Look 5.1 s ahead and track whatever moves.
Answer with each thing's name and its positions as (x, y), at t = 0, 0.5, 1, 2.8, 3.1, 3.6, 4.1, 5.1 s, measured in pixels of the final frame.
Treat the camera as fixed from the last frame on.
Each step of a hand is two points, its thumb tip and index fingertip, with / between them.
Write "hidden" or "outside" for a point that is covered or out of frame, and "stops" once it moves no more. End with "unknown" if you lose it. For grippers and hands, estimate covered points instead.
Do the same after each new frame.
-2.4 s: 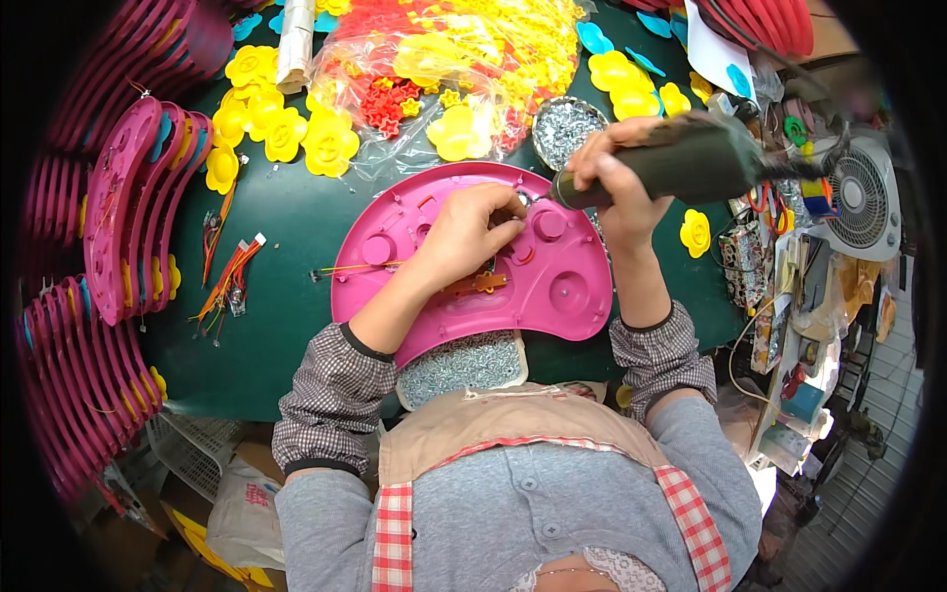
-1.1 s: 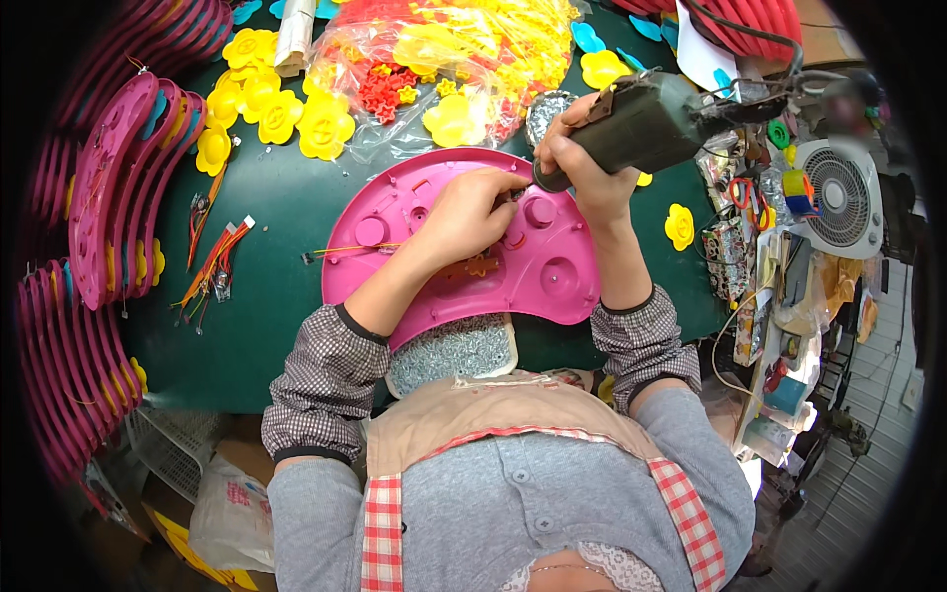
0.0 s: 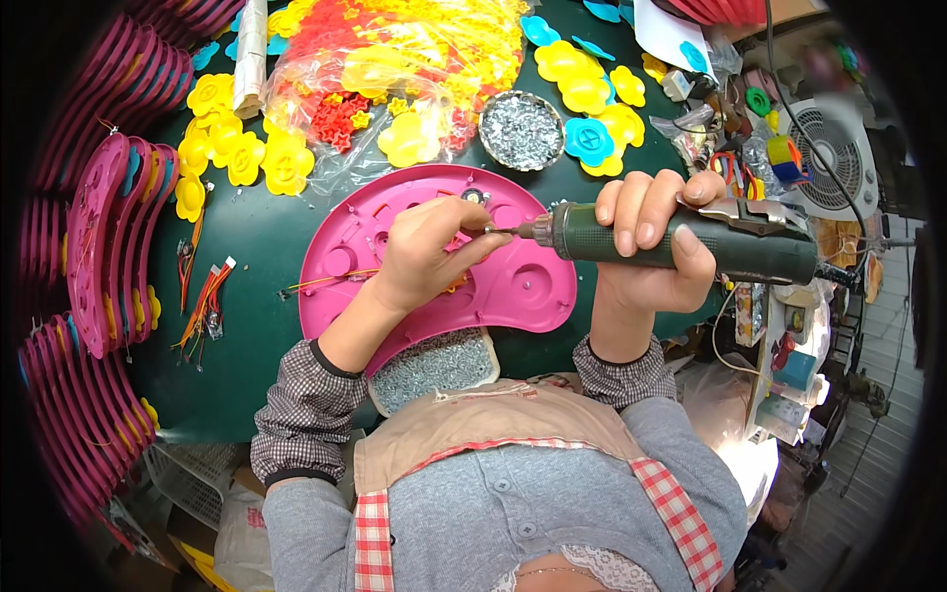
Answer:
dark green electric screwdriver: (673, 240) (616, 197) (566, 149) (527, 134) (704, 185) (690, 205) stops
orange circuit board with wires: (436, 285) (436, 285) (436, 285) (436, 285) (434, 283) (410, 280) (433, 284) (431, 286)
left hand: (502, 241)/(486, 224) (476, 237)/(449, 204) (479, 234)/(454, 205) (467, 225)/(456, 197) (385, 259)/(386, 237) (412, 284)/(409, 254) (378, 275)/(374, 264) (371, 288)/(363, 282)
right hand: (682, 239)/(699, 183) (575, 173)/(600, 131) (506, 145)/(526, 113) (463, 151)/(476, 112) (667, 151)/(690, 126) (407, 300)/(411, 262) (513, 238)/(513, 228) (438, 227)/(417, 214)

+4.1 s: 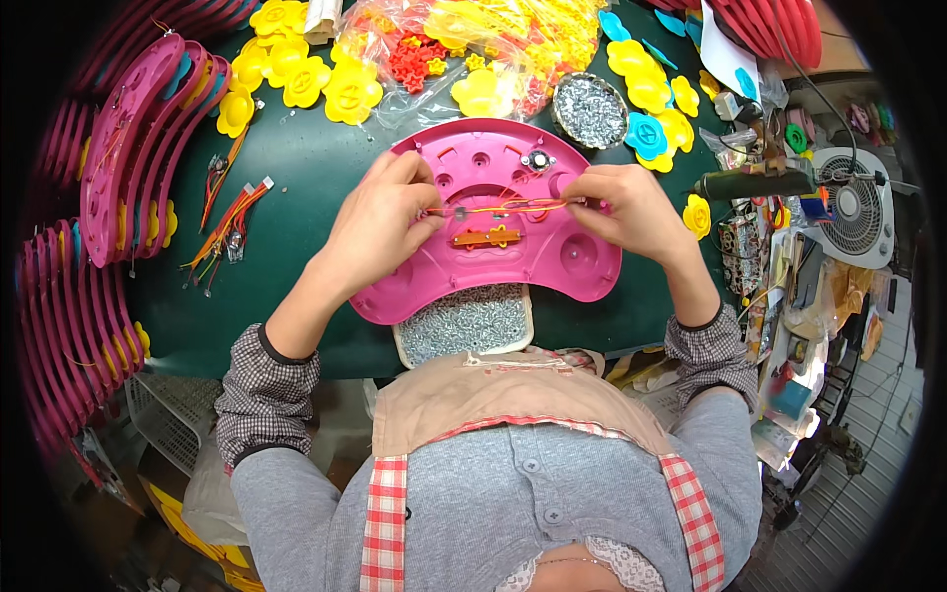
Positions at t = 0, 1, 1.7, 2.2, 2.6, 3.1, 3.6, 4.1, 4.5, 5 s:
pink crescent plastic toy panel: (485, 215) (485, 215) (485, 215) (485, 215) (485, 215) (485, 215) (485, 215) (485, 215) (478, 217) (343, 104)
orange circuit board with wires: (487, 235) (481, 238) (483, 238) (483, 240) (484, 243) (483, 242) (482, 242) (483, 244) (483, 244) (320, 139)
left hand: (433, 217)/(431, 203) (418, 231)/(412, 222) (411, 225)/(406, 215) (443, 188)/(442, 181) (442, 191)/(437, 186) (445, 183)/(437, 183) (437, 206)/(441, 195) (490, 151)/(488, 147) (403, 260)/(410, 224) (263, 234)/(254, 218)
right hand: (571, 206)/(573, 196) (497, 183)/(479, 166) (464, 172)/(462, 164) (513, 179)/(519, 166) (522, 184)/(515, 167) (501, 182)/(500, 168) (535, 189)/(531, 180) (538, 206)/(526, 192) (601, 228)/(607, 215) (631, 200)/(621, 183)

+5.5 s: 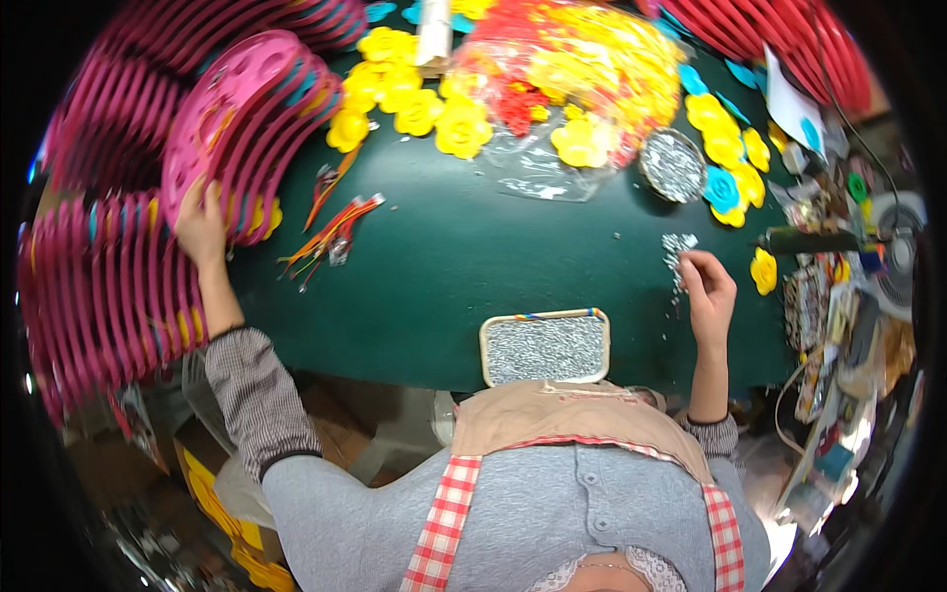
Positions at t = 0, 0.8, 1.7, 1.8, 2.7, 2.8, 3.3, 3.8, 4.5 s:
pink crescent plastic toy panel: (229, 107) (218, 127) stops
pink crescent plastic toy panel: hidden hidden hidden hidden hidden hidden outside outside (519, 182)
yellow plastic flower: (419, 112) (421, 113) (473, 281) (472, 279) (451, 267) (451, 267) (451, 279) (441, 271) hidden
blue plastic flower: (719, 189) (751, 197) (631, 231) (623, 213) (594, 258) (601, 259) (595, 265) stops
left hand: (209, 183)/(201, 177) (422, 133)/(423, 106) (469, 313)/(480, 281) (470, 309)/(479, 278) (562, 294)/(583, 265) (570, 298)/(591, 266) (451, 292)/(450, 263) (524, 243)/(494, 190) (378, 249)/(380, 202)
right hand: (683, 263)/(678, 258) (747, 203)/(756, 182) (637, 240)/(645, 208) (630, 219)/(640, 190) (709, 196)/(710, 191) (703, 182)/(705, 175) (632, 21)/(643, 8) outside (650, 231)/(639, 190)

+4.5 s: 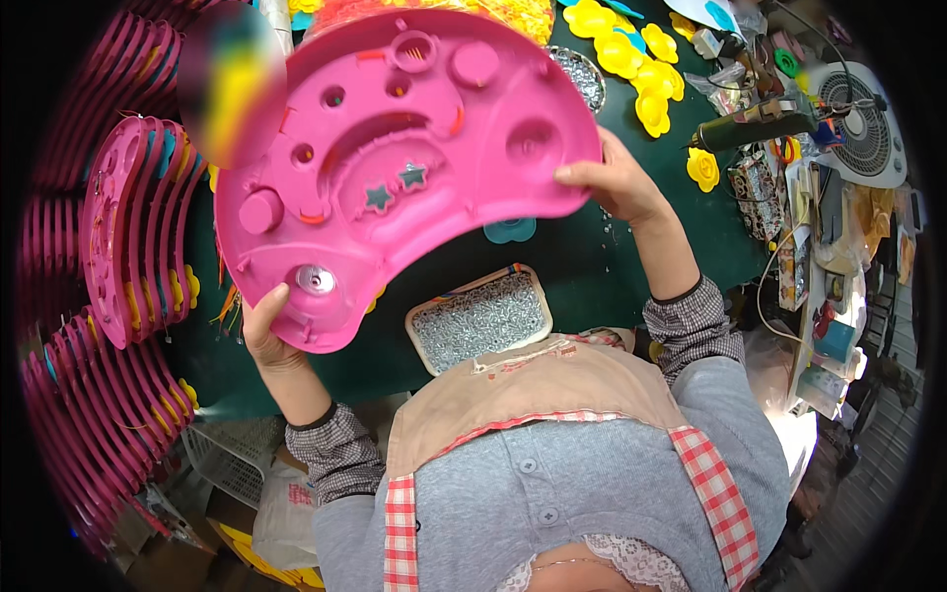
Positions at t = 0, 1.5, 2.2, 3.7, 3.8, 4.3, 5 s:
pink crescent plastic toy panel: (397, 160) (425, 209) (446, 189) stops
left hand: (275, 285)/(267, 234) (345, 277)/(328, 248) (366, 91)/(372, 75) (437, 210)/(424, 197) (434, 202)/(420, 182) (435, 332)/(427, 328) (427, 230)/(419, 221)
right hand: (549, 167)/(530, 124) (543, 199)/(542, 145) (449, 63)/(438, 45) (479, 319)/(480, 310) (465, 323)/(466, 314) (499, 315)/(494, 310) (502, 218)/(492, 206)

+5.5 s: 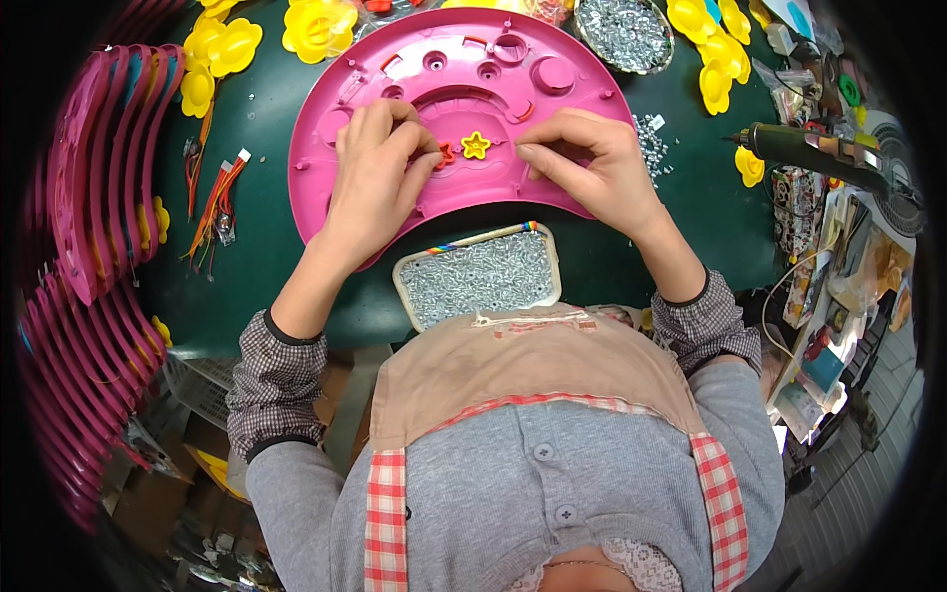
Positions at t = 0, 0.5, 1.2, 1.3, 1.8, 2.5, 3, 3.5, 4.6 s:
dark green electric screwdriver: (811, 154) (811, 154) (811, 154) (811, 154) (810, 155) (778, 223) (788, 283) (797, 291) (785, 300)
left hand: (430, 158)/(426, 147) (435, 151)/(428, 141) (440, 148)/(432, 137) (437, 150)/(430, 140) (428, 148)/(422, 139) (425, 151)/(420, 133) (574, 197)/(579, 167) (562, 195)/(559, 187) (563, 208)/(561, 191)
right hand: (526, 156)/(519, 142) (494, 154)/(496, 141) (500, 127)/(503, 107) (603, 106)/(618, 96) (775, 144)/(798, 122) (721, 179)/(754, 154) (750, 243)/(803, 181) (741, 266)/(804, 191) (715, 247)/(780, 189)

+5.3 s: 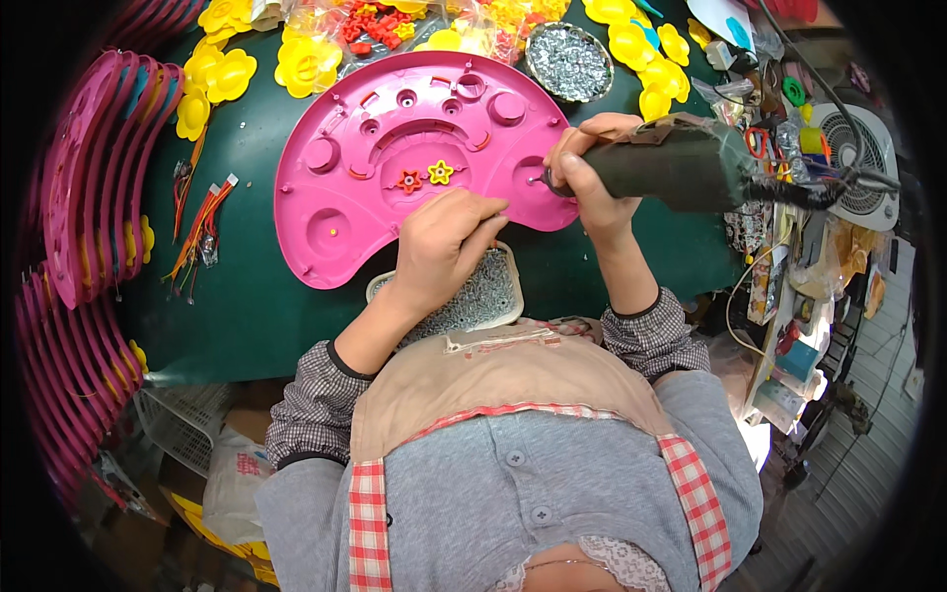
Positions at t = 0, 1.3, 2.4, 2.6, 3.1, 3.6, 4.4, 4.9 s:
dark green electric screwdriver: (658, 166) (329, 205) (528, 335) (541, 333) (532, 310) (618, 270) (653, 261) (676, 234)
orange circuit board with wires: (184, 176) (184, 176) (184, 176) (184, 176) (184, 176) (189, 151) (246, 275) (385, 159)
left hand: (504, 223)/(494, 213) (458, 304)/(449, 297) (458, 294)/(440, 288) (451, 292)/(434, 285) (446, 295)/(421, 278) (198, 155)/(190, 159) (104, 196)/(114, 187) (376, 178)/(374, 148)
right hand: (559, 157)/(583, 119) (319, 220)/(306, 162) (485, 309)/(493, 231) (479, 308)/(492, 234) (479, 290)/(497, 210) (537, 244)/(567, 177) (559, 245)/(598, 164) (575, 200)/(630, 140)

